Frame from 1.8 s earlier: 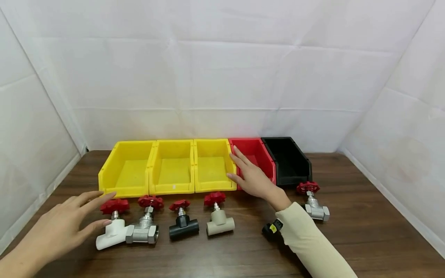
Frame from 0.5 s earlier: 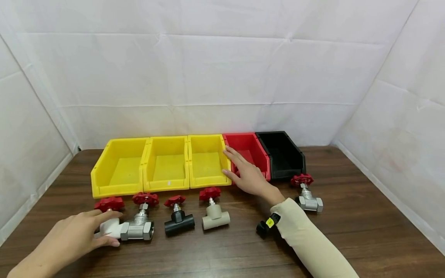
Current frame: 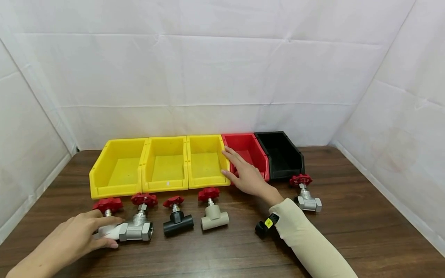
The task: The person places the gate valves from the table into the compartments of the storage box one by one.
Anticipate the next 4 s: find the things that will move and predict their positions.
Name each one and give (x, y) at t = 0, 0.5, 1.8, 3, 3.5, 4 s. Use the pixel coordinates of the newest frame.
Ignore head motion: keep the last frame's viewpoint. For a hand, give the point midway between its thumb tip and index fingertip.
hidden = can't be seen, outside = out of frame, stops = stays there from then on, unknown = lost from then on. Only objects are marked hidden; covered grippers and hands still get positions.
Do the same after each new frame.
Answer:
white plastic gate valve with red handwheel: (108, 225) (106, 224) (103, 204) (121, 165) (122, 166) (125, 167)
left hand: (127, 230) (123, 230) (118, 214) (134, 176) (137, 174) (140, 173)

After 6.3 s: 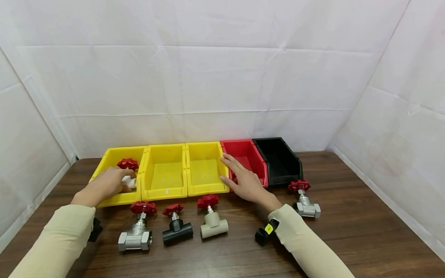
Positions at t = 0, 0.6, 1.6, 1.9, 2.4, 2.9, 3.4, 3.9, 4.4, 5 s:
left hand: (140, 183) (139, 183) (131, 189) (136, 194) (146, 212) (154, 232) (156, 240) stops

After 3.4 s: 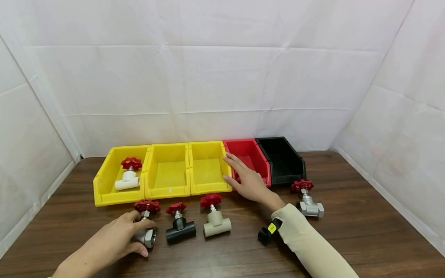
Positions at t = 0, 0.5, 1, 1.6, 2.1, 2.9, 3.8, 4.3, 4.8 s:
silver metal gate valve with red handwheel: (145, 225) (145, 225) (145, 225) (145, 225) (145, 225) (146, 223) (153, 206) (161, 188) (163, 176)
left hand: (160, 238) (159, 237) (158, 236) (157, 236) (158, 235) (159, 233) (166, 215) (174, 197) (175, 184)

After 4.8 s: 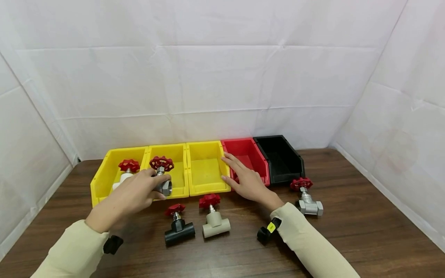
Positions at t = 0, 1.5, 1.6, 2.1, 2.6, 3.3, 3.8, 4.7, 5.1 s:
silver metal gate valve with red handwheel: (161, 177) (170, 168) (171, 168) (173, 171) (173, 171) stops
left hand: (174, 185) (182, 174) (182, 175) (184, 177) (183, 178) (182, 178) (182, 178) (180, 180) (176, 189)

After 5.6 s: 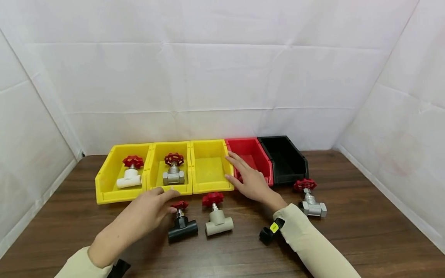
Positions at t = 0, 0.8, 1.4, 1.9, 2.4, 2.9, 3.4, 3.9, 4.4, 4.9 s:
black plastic gate valve with red handwheel: (181, 222) (184, 222) (183, 220) (182, 220) (182, 220) (183, 219) (186, 216) (193, 204) (201, 185) (209, 168)
left hand: (183, 201) (192, 220) (194, 229) (193, 229) (194, 229) (196, 227) (199, 223) (206, 211) (212, 192) (220, 176)

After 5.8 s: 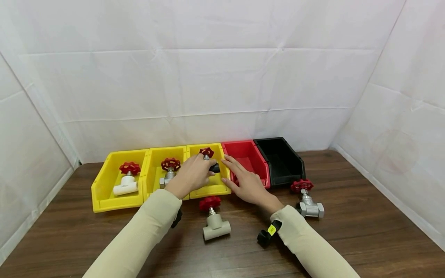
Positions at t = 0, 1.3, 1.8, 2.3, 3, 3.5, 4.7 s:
black plastic gate valve with red handwheel: (209, 161) (212, 173) (213, 174) (213, 174) (208, 176) stops
left hand: (218, 169) (215, 179) (215, 177) (216, 177) (215, 170) (198, 177) (195, 179)

